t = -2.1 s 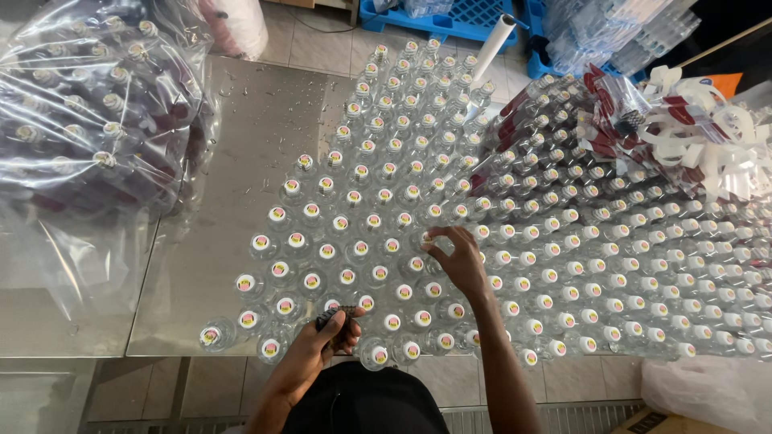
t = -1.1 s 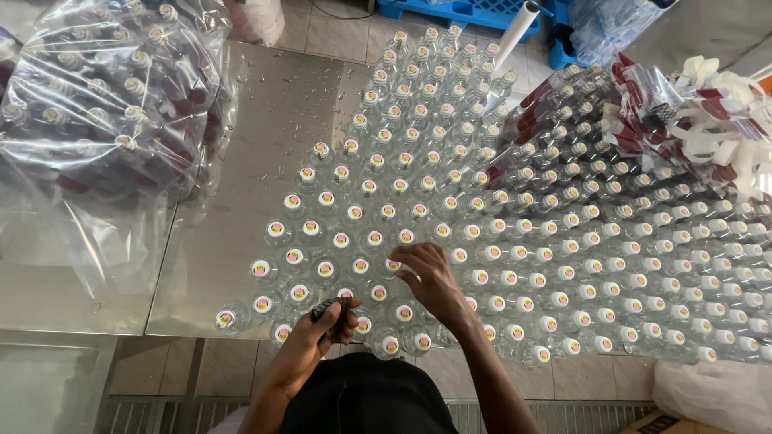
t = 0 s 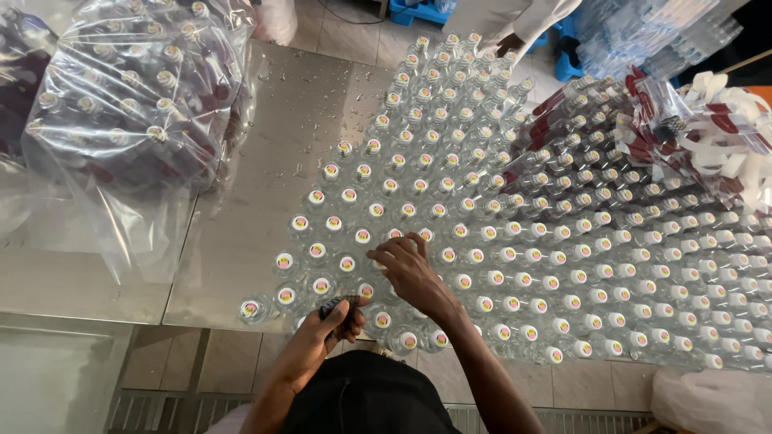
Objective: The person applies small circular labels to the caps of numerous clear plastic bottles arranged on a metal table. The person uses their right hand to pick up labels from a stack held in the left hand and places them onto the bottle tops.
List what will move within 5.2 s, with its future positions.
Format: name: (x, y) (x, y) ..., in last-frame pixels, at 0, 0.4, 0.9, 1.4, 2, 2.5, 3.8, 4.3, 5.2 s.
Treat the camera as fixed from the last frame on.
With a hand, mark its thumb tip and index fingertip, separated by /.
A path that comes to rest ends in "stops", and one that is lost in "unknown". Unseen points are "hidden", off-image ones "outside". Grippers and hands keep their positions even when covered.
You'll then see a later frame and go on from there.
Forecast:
stack of small dark printed labels: (337, 305) (328, 311) (365, 328) (408, 302) (429, 314) (425, 320) (423, 326) (410, 332) (446, 340)
left hand: (344, 303)/(368, 304) (337, 306)/(362, 311) (376, 331)/(383, 353) (418, 300)/(433, 305) (438, 308)/(451, 307) (435, 314)/(446, 310) (436, 322)/(451, 326) (422, 328)/(437, 329) (463, 343)/(472, 358)
right hand: (386, 272)/(369, 258) (357, 309)/(356, 284) (385, 331)/(389, 319) (497, 238)/(498, 226) (493, 235)/(491, 224) (488, 243)/(488, 220) (486, 249)/(485, 239) (479, 267)/(482, 261) (463, 344)/(464, 334)

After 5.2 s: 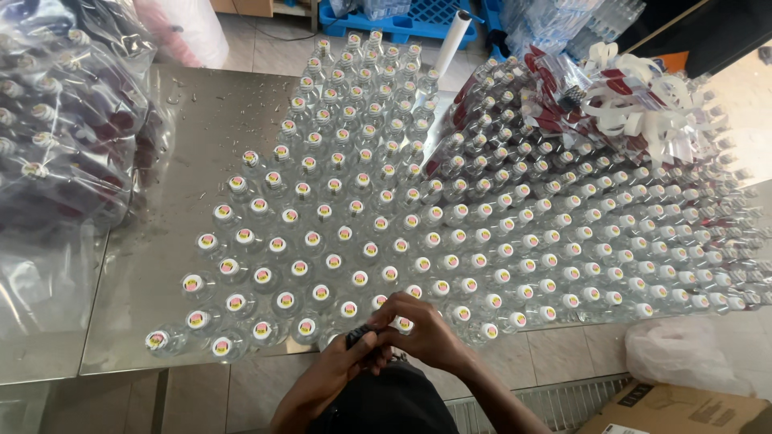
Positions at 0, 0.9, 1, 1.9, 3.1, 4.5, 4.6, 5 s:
stack of small dark printed labels: (359, 334) (386, 327) (383, 331) (320, 340) (415, 323) (404, 314) stops
left hand: (374, 333)/(390, 347) (394, 317)/(410, 311) (390, 322)/(407, 318) (327, 337)/(350, 333) (428, 324)/(443, 332) (410, 306)/(425, 301) (411, 305)/(426, 300) (419, 306)/(435, 301)
right hand: (374, 334)/(372, 324) (436, 199)/(432, 191) (437, 203)/(431, 195) (431, 220)/(428, 206) (440, 318)/(435, 310) (462, 217)/(458, 200) (461, 219)/(457, 204) (461, 234)/(455, 214)

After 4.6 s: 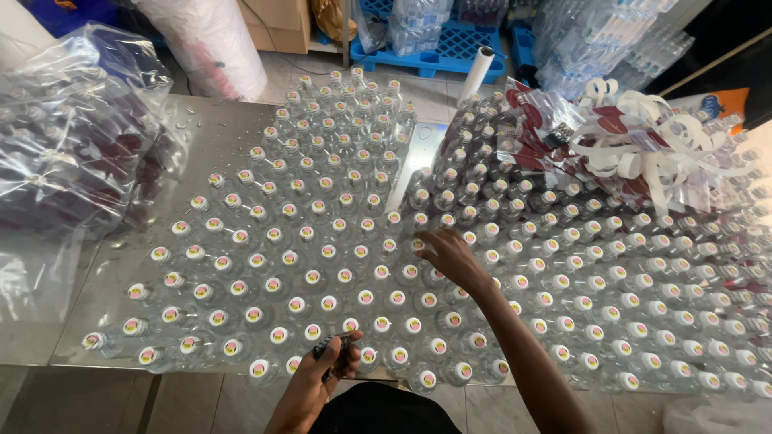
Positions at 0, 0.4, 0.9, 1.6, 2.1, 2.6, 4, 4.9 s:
stack of small dark printed labels: (328, 347) (323, 347) (330, 369) (317, 360) (306, 360) (311, 353) (357, 342) (332, 335)
left hand: (334, 339)/(358, 336) (329, 341)/(356, 337) (340, 363)/(358, 377) (322, 358)/(349, 356) (309, 357)/(337, 354) (316, 347)/(344, 346) (370, 337)/(384, 353) (338, 328)/(365, 331)
right hand: (416, 253)/(414, 238) (399, 269)/(396, 248) (345, 363)/(339, 347) (380, 263)/(377, 255) (377, 283)/(378, 269) (378, 280)/(381, 267) (381, 332)/(376, 318) (406, 277)/(411, 272)

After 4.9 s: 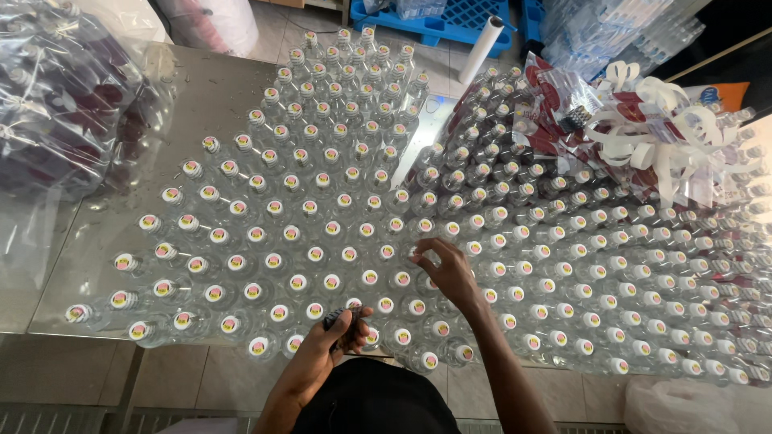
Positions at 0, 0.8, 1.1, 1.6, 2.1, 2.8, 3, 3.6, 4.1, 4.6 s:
stack of small dark printed labels: (338, 317) (353, 326) (363, 331) (340, 321) (326, 322) (337, 323) (348, 331) (332, 321) (312, 322) (315, 320)
left hand: (345, 311)/(371, 314) (365, 321)/(380, 339) (378, 329)/(390, 349) (347, 314)/(374, 315) (334, 317)/(361, 316) (343, 317)/(369, 319) (360, 330)/(381, 327) (339, 316)/(364, 315) (316, 317)/(345, 313) (319, 314)/(350, 310)
right hand: (413, 259)/(418, 255) (379, 326)/(376, 295) (381, 328)/(380, 314) (419, 255)/(417, 246) (404, 283)/(402, 270) (398, 293)/(399, 274) (364, 342)/(361, 320) (371, 285)/(368, 280) (370, 285)/(366, 278) (369, 289)/(363, 274)

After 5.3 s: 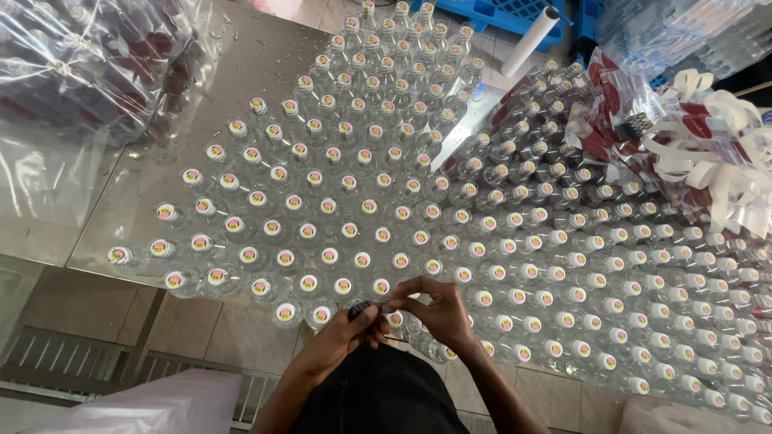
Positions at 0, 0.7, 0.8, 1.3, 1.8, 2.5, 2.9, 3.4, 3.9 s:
stack of small dark printed labels: (362, 310) (322, 305) (326, 305) (342, 319) (342, 325) (329, 328) (335, 331) (331, 340) (361, 339)
left hand: (375, 307)/(387, 327) (334, 298)/(354, 294) (338, 298)/(358, 294) (356, 317)/(365, 336) (355, 324)/(368, 345) (339, 325)/(353, 310) (347, 329)/(360, 315) (344, 340)/(356, 359) (378, 340)/(385, 365)
right hand: (391, 302)/(393, 296) (379, 300)/(380, 290) (381, 296)/(384, 293) (360, 336)/(362, 314) (369, 322)/(368, 313) (360, 329)/(360, 316) (358, 326)/(359, 304) (349, 350)/(351, 332) (386, 341)/(390, 323)

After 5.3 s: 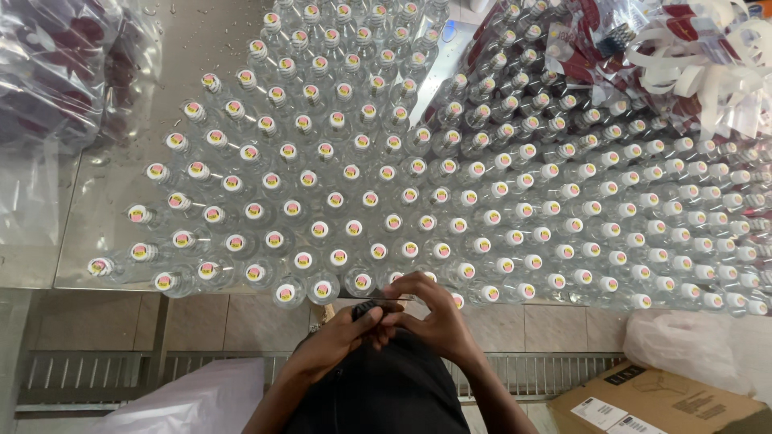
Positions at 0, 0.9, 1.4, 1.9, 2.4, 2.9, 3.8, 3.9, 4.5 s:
stack of small dark printed labels: (365, 309) (348, 282) (352, 279) (399, 300) (373, 282) (382, 284) (404, 311) stops
left hand: (380, 310)/(402, 311) (358, 277)/(380, 274) (367, 274)/(388, 274) (416, 303)/(418, 326) (387, 281)/(405, 286) (394, 282)/(411, 280) (405, 304)/(431, 298) (410, 303)/(435, 303) (417, 315)/(426, 340)
right hand: (385, 318)/(386, 291) (415, 255)/(411, 244) (407, 260)/(413, 249) (415, 303)/(421, 293) (434, 273)/(432, 263) (431, 290)/(433, 282) (438, 300)/(434, 276) (438, 308)/(432, 285) (428, 315)/(427, 295)

